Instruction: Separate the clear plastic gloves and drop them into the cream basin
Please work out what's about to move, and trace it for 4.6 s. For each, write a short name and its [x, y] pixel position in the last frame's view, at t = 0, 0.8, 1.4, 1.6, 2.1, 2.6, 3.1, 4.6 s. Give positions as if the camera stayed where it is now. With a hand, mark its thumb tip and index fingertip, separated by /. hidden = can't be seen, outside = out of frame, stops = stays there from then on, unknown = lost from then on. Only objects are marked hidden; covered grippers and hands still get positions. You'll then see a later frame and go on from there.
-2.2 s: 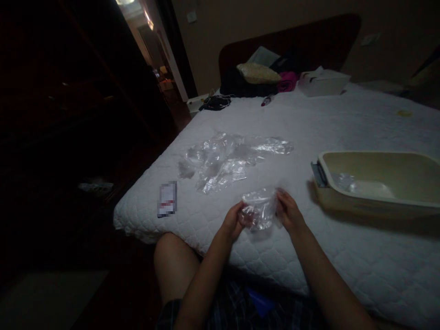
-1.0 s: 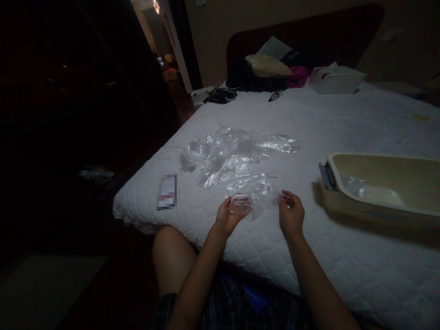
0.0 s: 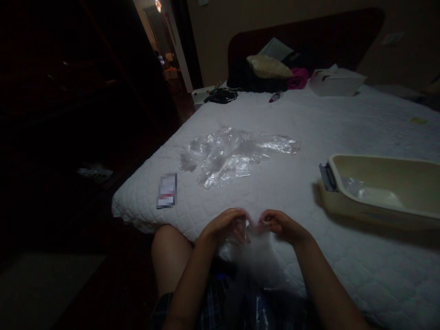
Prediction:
clear plastic glove: [258, 257] [253, 231] [265, 227] [266, 221] [263, 217] [264, 217] [265, 215] [259, 214]
left hand: [247, 213]/[251, 223] [244, 215]/[244, 214] [241, 201]/[238, 198] [242, 205]/[238, 199] [233, 207]/[232, 203] [229, 203]/[230, 200] [249, 221]/[249, 205] [218, 206]/[224, 199]
right hand: [276, 218]/[262, 220] [273, 206]/[273, 206] [273, 190]/[274, 189] [276, 190]/[276, 189] [277, 187]/[277, 188] [291, 188]/[289, 183] [281, 230]/[279, 207] [226, 215]/[221, 208]

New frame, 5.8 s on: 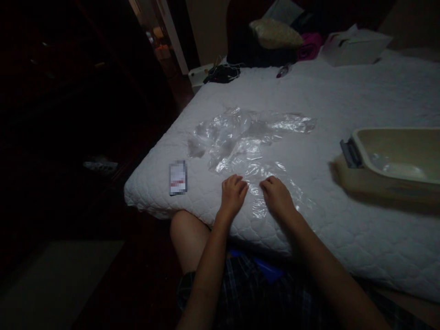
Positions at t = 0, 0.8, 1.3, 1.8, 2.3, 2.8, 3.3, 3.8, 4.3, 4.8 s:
left hand: [247, 187]/[247, 185] [251, 198]/[254, 199] [253, 200]/[257, 200] [258, 202]/[257, 200] [260, 196]/[257, 198] [260, 198]/[261, 195] [260, 197]/[262, 191] [264, 211]/[270, 202] [269, 209]/[269, 204] [269, 207]/[269, 203]
right hand: [263, 187]/[260, 188] [268, 224]/[258, 220] [267, 218]/[258, 214] [268, 190]/[264, 185] [270, 190]/[268, 185] [269, 191]/[265, 188] [288, 200]/[283, 193] [279, 239]/[274, 222] [279, 233]/[274, 221] [288, 223]/[277, 216]

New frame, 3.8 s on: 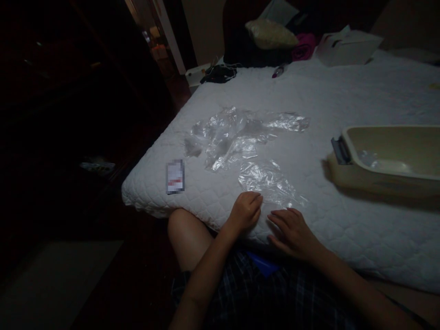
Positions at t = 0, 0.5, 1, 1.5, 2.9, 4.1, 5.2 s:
clear plastic glove: [270, 188] [269, 188] [268, 187] [267, 187] [260, 184] stops
left hand: [259, 207]/[265, 199] [264, 205]/[264, 201] [264, 204]/[264, 200] [264, 208]/[265, 205] [264, 209]/[267, 207] [271, 212]/[276, 204] [272, 211]/[275, 206]
right hand: [273, 234]/[268, 218] [273, 228]/[268, 217] [282, 218]/[272, 212] [284, 212]/[277, 206] [269, 188]/[266, 186] [295, 214]/[290, 208] [283, 196]/[280, 189]

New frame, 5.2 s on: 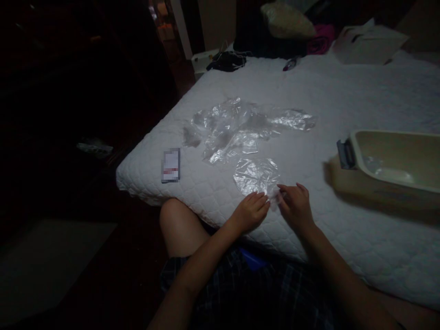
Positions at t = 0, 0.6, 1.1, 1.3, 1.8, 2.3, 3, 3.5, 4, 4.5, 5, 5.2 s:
left hand: [265, 210]/[270, 205] [266, 210]/[270, 206] [266, 210]/[268, 208] [266, 210]/[268, 208] [265, 210]/[269, 206] [266, 211]/[270, 202] [280, 209]/[281, 202] [279, 209]/[281, 200] [279, 212]/[283, 205] [278, 214]/[282, 206] [278, 213]/[279, 203] [277, 211]/[278, 203]
right hand: [279, 195]/[277, 188] [277, 196]/[280, 200] [280, 199]/[288, 207] [278, 202]/[278, 203] [273, 200]/[266, 194] [276, 200]/[268, 193] [297, 191]/[294, 187] [293, 197]/[289, 192] [291, 193]/[293, 195] [283, 193]/[287, 191] stops

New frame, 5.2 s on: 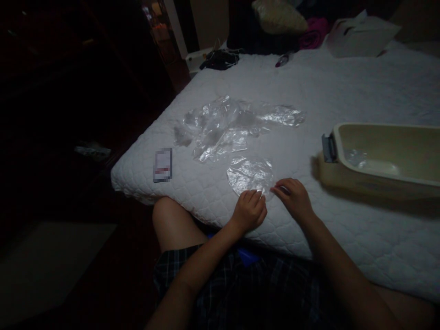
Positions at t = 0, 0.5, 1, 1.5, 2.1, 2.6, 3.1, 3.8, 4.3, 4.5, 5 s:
left hand: [265, 207]/[266, 198] [232, 180]/[233, 177] [237, 165]/[236, 164] [235, 165]/[235, 163] [233, 167]/[234, 165] [235, 170]/[235, 165] [226, 166]/[225, 168] [234, 175]/[230, 178] stops
right hand: [272, 189]/[275, 189] [284, 174]/[283, 175] [270, 168]/[270, 168] [268, 168]/[268, 165] [271, 169]/[269, 167] [274, 172]/[269, 173] [281, 169]/[279, 172] [270, 181]/[271, 181] [267, 182]/[272, 182] [270, 178]/[270, 178] [270, 179]/[271, 178]

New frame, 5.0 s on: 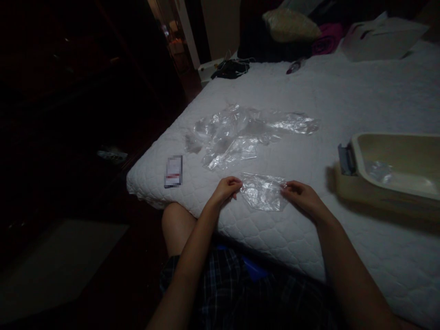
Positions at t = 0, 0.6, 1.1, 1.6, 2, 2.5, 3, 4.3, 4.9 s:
clear plastic glove: [263, 192] [264, 192] [264, 196] [265, 196] [263, 196] [264, 198] [262, 199] [265, 201] [267, 199]
left hand: [245, 184]/[241, 185] [244, 185]/[242, 180] [241, 188]/[242, 187] [238, 191]/[244, 191] [240, 192]/[246, 192] [243, 192]/[244, 189] [244, 202]/[247, 189] [247, 214]/[252, 208] [242, 207]/[245, 191]
right hand: [280, 190]/[282, 188] [282, 190]/[284, 187] [286, 192]/[285, 191] [294, 197]/[285, 195] [265, 204]/[266, 186] [255, 218]/[257, 195] [255, 217]/[257, 196] [286, 206]/[286, 192] [269, 211]/[262, 207]

